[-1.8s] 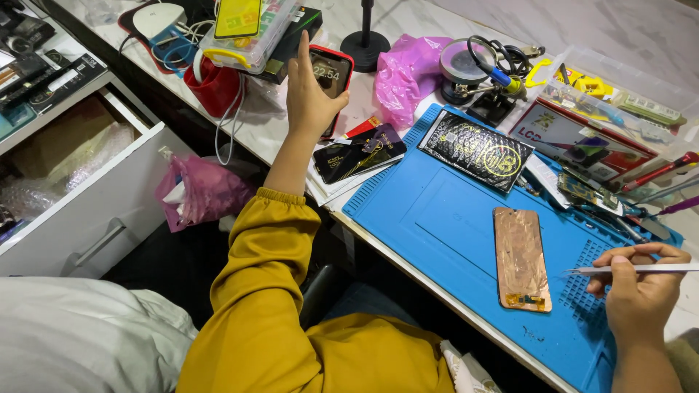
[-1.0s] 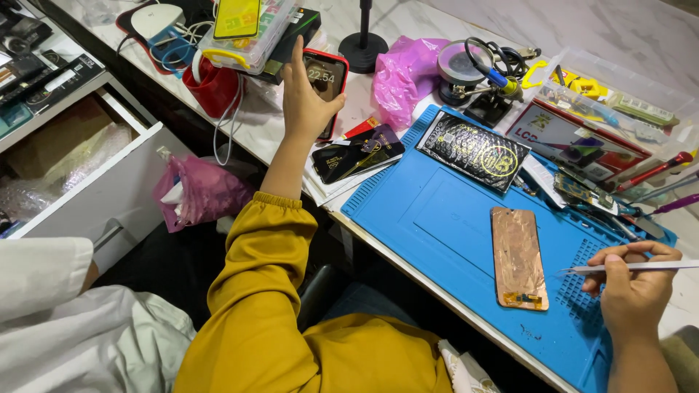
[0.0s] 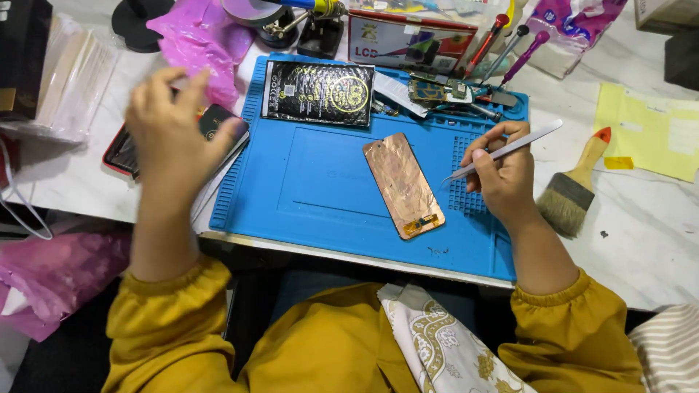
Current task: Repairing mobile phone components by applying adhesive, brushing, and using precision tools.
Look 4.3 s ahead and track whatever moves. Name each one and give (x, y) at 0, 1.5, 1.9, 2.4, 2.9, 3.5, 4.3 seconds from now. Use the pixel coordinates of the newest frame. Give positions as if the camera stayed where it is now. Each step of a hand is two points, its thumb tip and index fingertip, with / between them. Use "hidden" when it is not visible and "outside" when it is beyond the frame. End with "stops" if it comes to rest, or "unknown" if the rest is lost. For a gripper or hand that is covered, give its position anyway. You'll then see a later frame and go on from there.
metal tweezers: (505, 151) (450, 173) (437, 172) (433, 256) (448, 180) (433, 172) (436, 252)
left hand: (233, 128)/(210, 80) (401, 239)/(398, 216) (399, 237)/(396, 217) stops
right hand: (477, 148)/(489, 137) (430, 179)/(433, 170) (421, 183)/(422, 174) (404, 253)/(412, 245) (426, 182)/(433, 183) (415, 185)/(417, 183) (406, 238)/(413, 239)

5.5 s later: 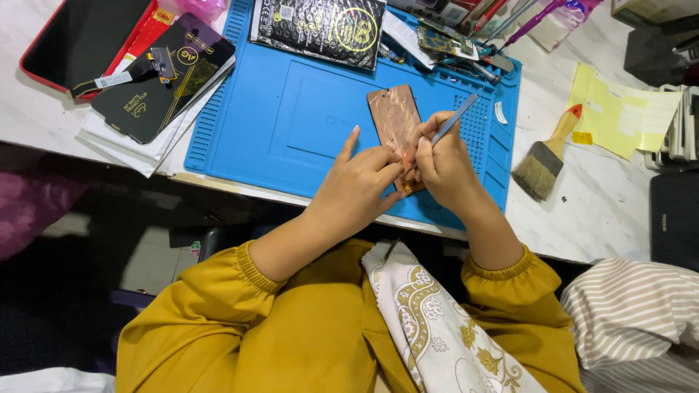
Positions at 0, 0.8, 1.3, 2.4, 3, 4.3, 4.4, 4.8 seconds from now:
metal tweezers: (441, 133) (422, 135) (454, 235) (432, 121) (443, 186) (438, 125) (436, 124) (435, 144)
right hand: (423, 138)/(425, 130) (410, 150)/(408, 131) (425, 205)/(432, 211) (416, 128)/(408, 130) (414, 177)/(416, 172) (419, 138)/(417, 137) (416, 138)/(414, 136) (415, 155)/(414, 153)

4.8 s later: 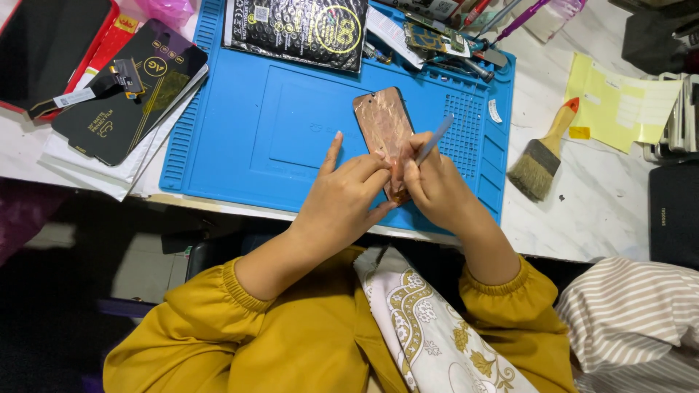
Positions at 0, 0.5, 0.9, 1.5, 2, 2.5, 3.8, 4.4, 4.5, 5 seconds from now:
copper-backed phone screen panel: (389, 143) (393, 145) (394, 147) (394, 160) (395, 162) (406, 149) (428, 106) (442, 120) (443, 122) (436, 121)
metal tweezers: (425, 152) (436, 254) (454, 254) (488, 237) (485, 226) (486, 232) (558, 102) (575, 75) (574, 67) (566, 52)
left hand: (393, 202)/(387, 178) (393, 201)/(388, 178) (389, 202)/(385, 183) (385, 173)/(417, 156) (377, 185)/(422, 140) (413, 151)/(416, 137) (448, 87)/(473, 73) (460, 105)/(482, 103) (460, 109)/(483, 109) (454, 108)/(470, 105)
right hand: (405, 164)/(403, 162) (411, 226)/(422, 229) (434, 235)/(444, 235) (479, 227)/(485, 222) (473, 216)/(472, 212) (475, 203)/(485, 204) (510, 71)/(529, 77) (538, 58)/(543, 66) (542, 54)/(544, 62) (544, 49)/(544, 47)

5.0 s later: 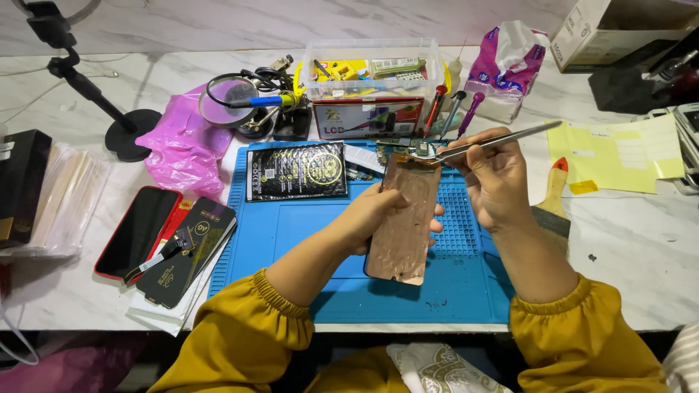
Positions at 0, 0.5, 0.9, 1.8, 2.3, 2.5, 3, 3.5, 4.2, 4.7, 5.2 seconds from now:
copper-backed phone screen panel: (404, 219) (401, 214) (402, 219) (395, 210) (397, 224) (393, 233) (385, 241) (390, 214) (404, 220) (402, 216) (403, 214)
metal tweezers: (494, 142) (500, 150) (488, 142) (501, 141) (501, 136) (471, 143) (449, 157) (499, 137) (493, 144) (510, 141) (500, 178)
left hand: (413, 207)/(429, 200) (412, 198)/(433, 188) (410, 214)/(432, 215) (409, 196)/(424, 191) (411, 209)/(431, 207) (405, 224)/(427, 225) (406, 235)/(414, 235) (404, 199)/(421, 194) (413, 210)/(434, 205) (411, 205)/(432, 199) (412, 204)/(428, 197)
right hand: (474, 145)/(476, 142) (466, 155)/(476, 151) (472, 144)/(474, 148) (478, 146)/(482, 142) (483, 144)/(485, 143) (461, 152)/(461, 153) (452, 161)/(444, 162) (488, 144)/(489, 139) (479, 145)/(482, 147) (493, 146)/(496, 140) (462, 173)/(477, 166)

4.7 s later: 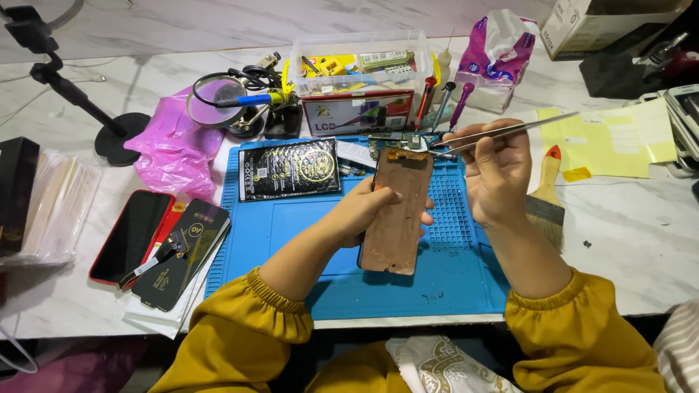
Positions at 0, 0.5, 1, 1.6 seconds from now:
metal tweezers: (502, 131) (493, 169) (491, 138) (501, 131)
left hand: (405, 199)/(426, 193) (406, 198)/(422, 190) (413, 215)/(427, 211) (403, 202)/(422, 198)
right hand: (485, 137)/(488, 130) (454, 165)/(469, 158) (473, 139)/(479, 144) (486, 135)/(488, 132)

